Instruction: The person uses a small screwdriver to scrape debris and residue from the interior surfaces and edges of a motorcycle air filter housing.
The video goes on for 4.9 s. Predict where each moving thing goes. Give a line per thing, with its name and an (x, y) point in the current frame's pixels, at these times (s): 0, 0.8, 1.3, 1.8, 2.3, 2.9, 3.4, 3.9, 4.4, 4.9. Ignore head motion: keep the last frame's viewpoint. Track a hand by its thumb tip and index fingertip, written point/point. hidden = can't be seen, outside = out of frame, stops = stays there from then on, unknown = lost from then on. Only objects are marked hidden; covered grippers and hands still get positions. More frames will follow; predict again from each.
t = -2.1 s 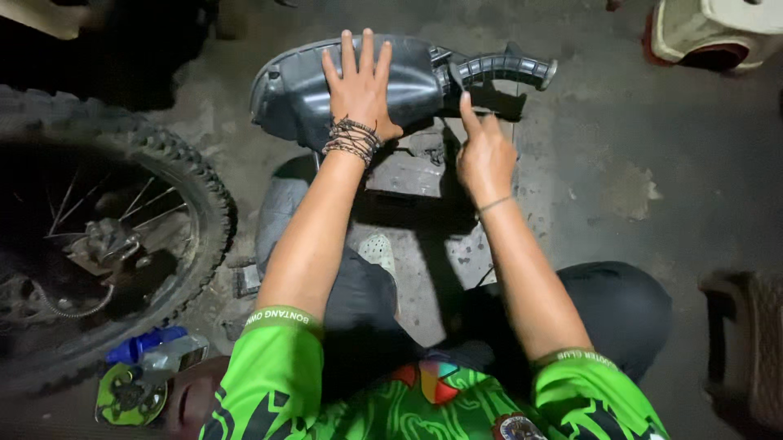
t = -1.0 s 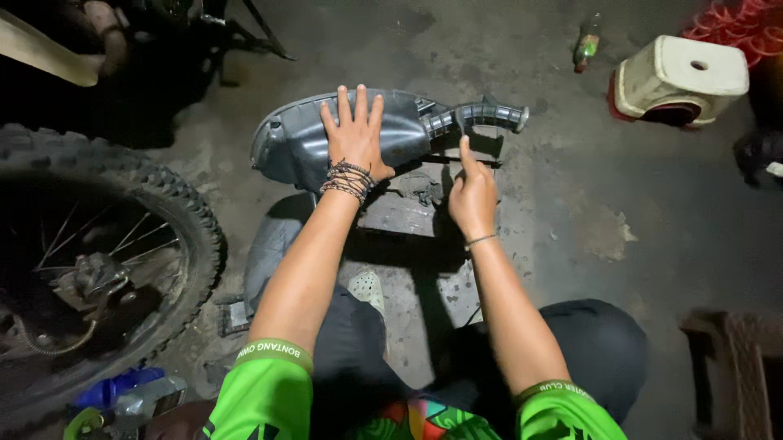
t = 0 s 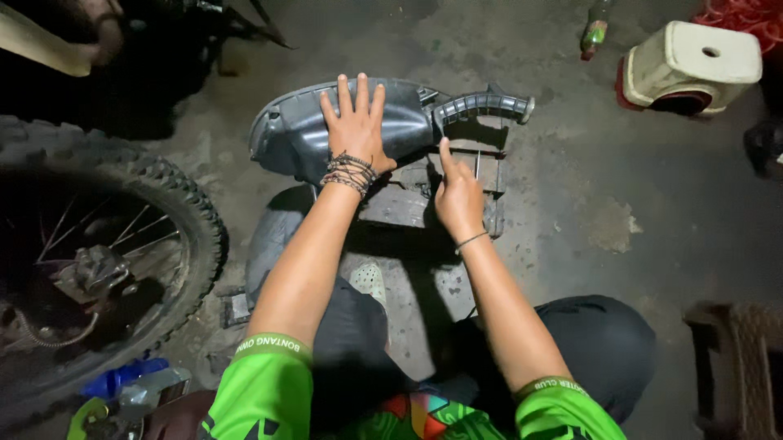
black plastic air filter housing: (382, 122) (383, 122) (383, 121) (382, 120) (380, 121) (381, 124) (380, 123) (382, 129) (392, 143) (391, 147)
teal toothbrush: (443, 141) (451, 138) (447, 127) (448, 121) (447, 131) (454, 129) (453, 123) (465, 120) (458, 149) (462, 144)
left hand: (395, 165)/(381, 85) (396, 162)/(381, 84) (397, 163)/(382, 84) (398, 163)/(380, 84) (396, 163)/(380, 84) (398, 163)/(381, 86) (399, 164)/(381, 85) (410, 158)/(386, 93) (414, 150)/(394, 105) (416, 151)/(399, 110)
right hand: (450, 183)/(445, 139) (459, 174)/(449, 133) (459, 167)/(446, 126) (466, 159)/(448, 120) (467, 173)/(448, 134) (465, 171)/(454, 131) (466, 169)/(453, 125) (473, 165)/(466, 120) (461, 190)/(458, 150) (475, 175)/(461, 148)

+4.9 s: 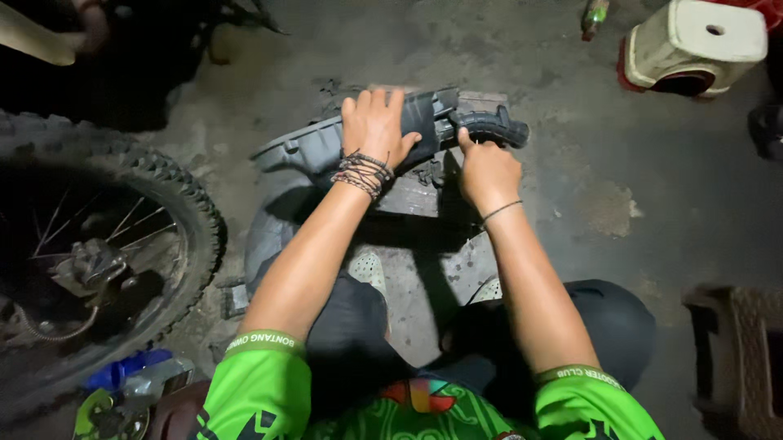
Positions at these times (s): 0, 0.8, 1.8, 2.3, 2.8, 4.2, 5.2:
teal toothbrush: (461, 131) (478, 143) (464, 160) (460, 138) (453, 134) (453, 168) (443, 190)
right hand: (475, 162)/(460, 134) (492, 183)/(479, 145) (476, 199)/(465, 165) (477, 173)/(461, 143) (464, 174)/(454, 143) (459, 208)/(458, 170) (447, 202)/(448, 184)

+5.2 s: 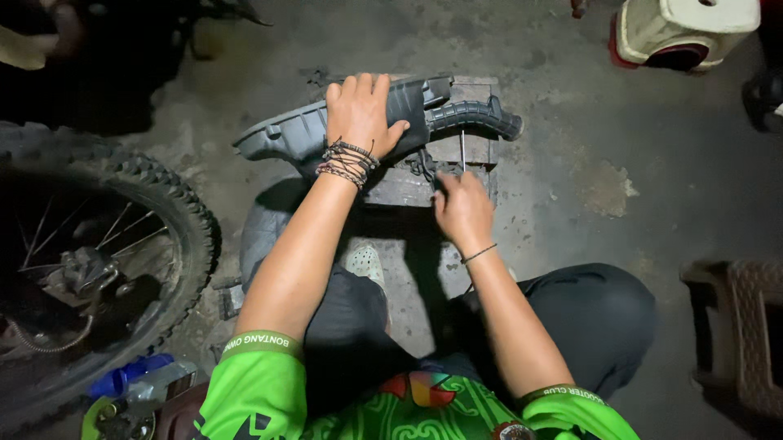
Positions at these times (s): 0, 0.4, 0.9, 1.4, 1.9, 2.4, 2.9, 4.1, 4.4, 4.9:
teal toothbrush: (434, 180) (447, 209) stops
small screwdriver: (462, 159) (466, 169) (475, 177) (468, 173) (509, 130) (545, 127) (540, 124) (521, 132) (519, 133) (528, 139)
right hand: (439, 192)/(440, 173) (469, 178)/(479, 179) (468, 187)/(478, 191) (488, 193)/(483, 174) (507, 162)/(481, 154) (496, 167)/(471, 155) (498, 159)/(475, 150) (492, 164)/(472, 154) (495, 169)/(472, 157) (499, 175)/(472, 160)

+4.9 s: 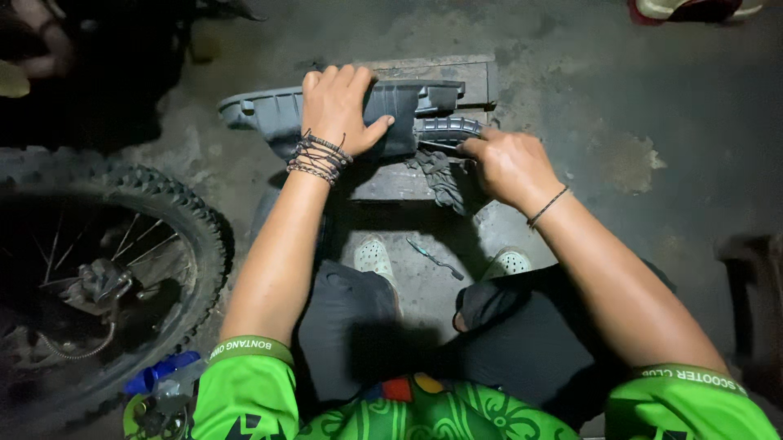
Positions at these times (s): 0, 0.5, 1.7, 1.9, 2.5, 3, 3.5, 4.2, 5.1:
small screwdriver: (459, 148) (452, 150) (440, 148) (440, 160) (432, 163) (423, 167) stops
left hand: (390, 119)/(367, 85) (392, 120)/(367, 85) (391, 113)/(366, 80) (390, 100)/(364, 75) stops
right hand: (493, 163)/(464, 149) (484, 173)/(459, 150) (465, 179)/(439, 146) (463, 185)/(435, 154) (442, 192)/(432, 161) (430, 191)/(423, 162) stops

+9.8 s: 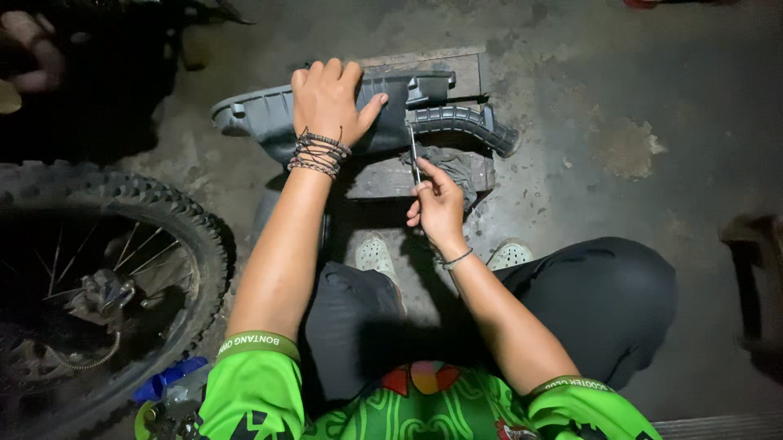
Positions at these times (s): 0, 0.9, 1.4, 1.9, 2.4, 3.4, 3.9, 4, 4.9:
small screwdriver: (416, 167) (424, 165) (426, 166) (425, 161) (430, 157) (430, 166) (431, 158) stops
right hand: (422, 186)/(417, 160) (444, 190)/(426, 163) (446, 195)/(427, 164) (444, 193)/(427, 159) (449, 187)/(431, 154) (454, 190)/(433, 164) (449, 187)/(431, 155) (452, 187)/(433, 158) (456, 185)/(434, 156)

